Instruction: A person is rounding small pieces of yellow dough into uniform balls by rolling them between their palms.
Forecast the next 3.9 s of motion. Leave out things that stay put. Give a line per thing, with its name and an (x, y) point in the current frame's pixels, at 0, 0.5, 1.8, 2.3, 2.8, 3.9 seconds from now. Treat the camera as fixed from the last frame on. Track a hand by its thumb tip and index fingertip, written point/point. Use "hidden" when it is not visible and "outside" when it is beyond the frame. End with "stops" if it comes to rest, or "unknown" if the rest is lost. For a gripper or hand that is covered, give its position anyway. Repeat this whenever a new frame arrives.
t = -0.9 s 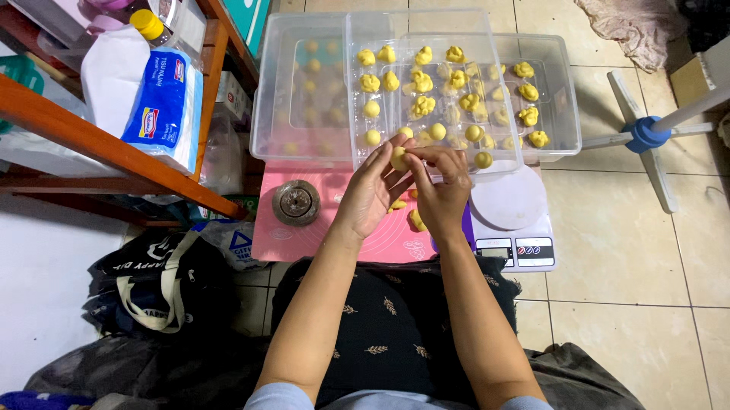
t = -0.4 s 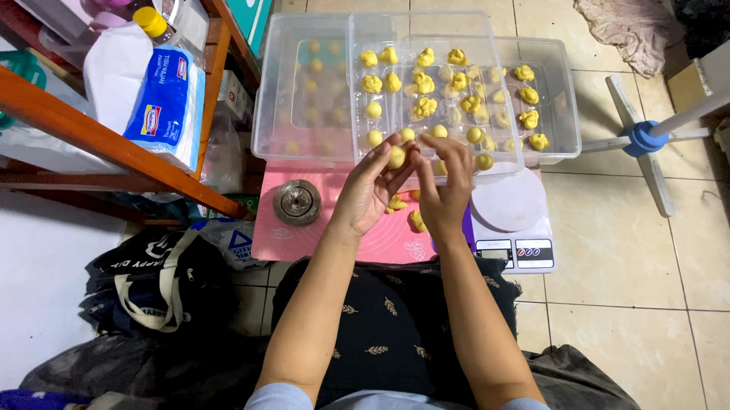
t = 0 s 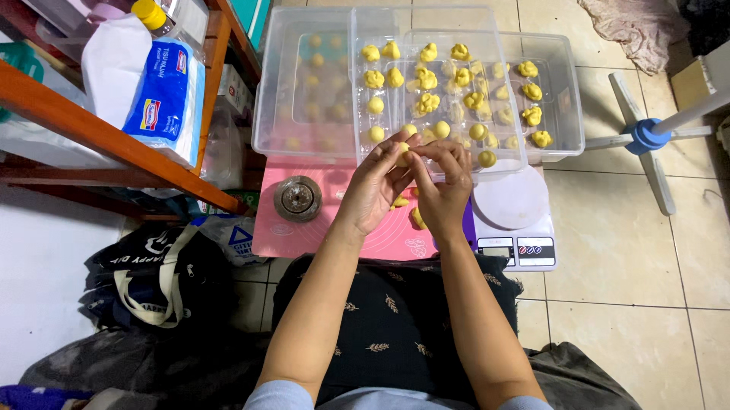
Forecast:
smooth yellow dough ball: (400, 153) (393, 158) (401, 142) (346, 183) hidden (401, 93)
left hand: (394, 142)/(405, 130) (388, 137)/(405, 132) (367, 140)/(398, 125) (270, 124)/(303, 91) (262, 110)/(308, 89) (205, 121)/(242, 90)
right hand: (406, 155)/(412, 148) (419, 155)/(423, 137) (417, 146)/(420, 131) (359, 184)/(357, 175) (346, 221)/(350, 221) (404, 96)/(402, 87)

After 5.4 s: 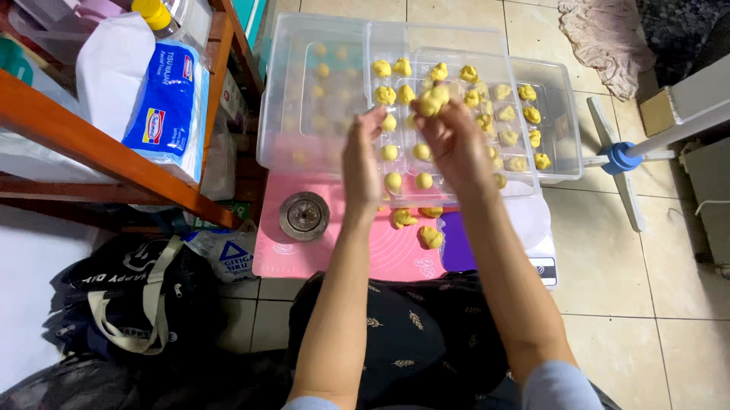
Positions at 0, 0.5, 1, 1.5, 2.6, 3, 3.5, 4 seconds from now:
left hand: (354, 119)/(381, 107) (368, 150)/(407, 132) (387, 168)/(433, 155) (377, 161)/(429, 159) (400, 168)/(444, 164) (379, 161)/(442, 155) (397, 166)/(453, 160) (373, 164)/(428, 152)
right hand: (437, 112)/(437, 90) (395, 200)/(387, 193) (398, 195)/(394, 181) (389, 210)/(394, 200) (382, 221)/(382, 208) (383, 219)/(384, 204) (378, 214)/(385, 198) (388, 212)/(393, 196)

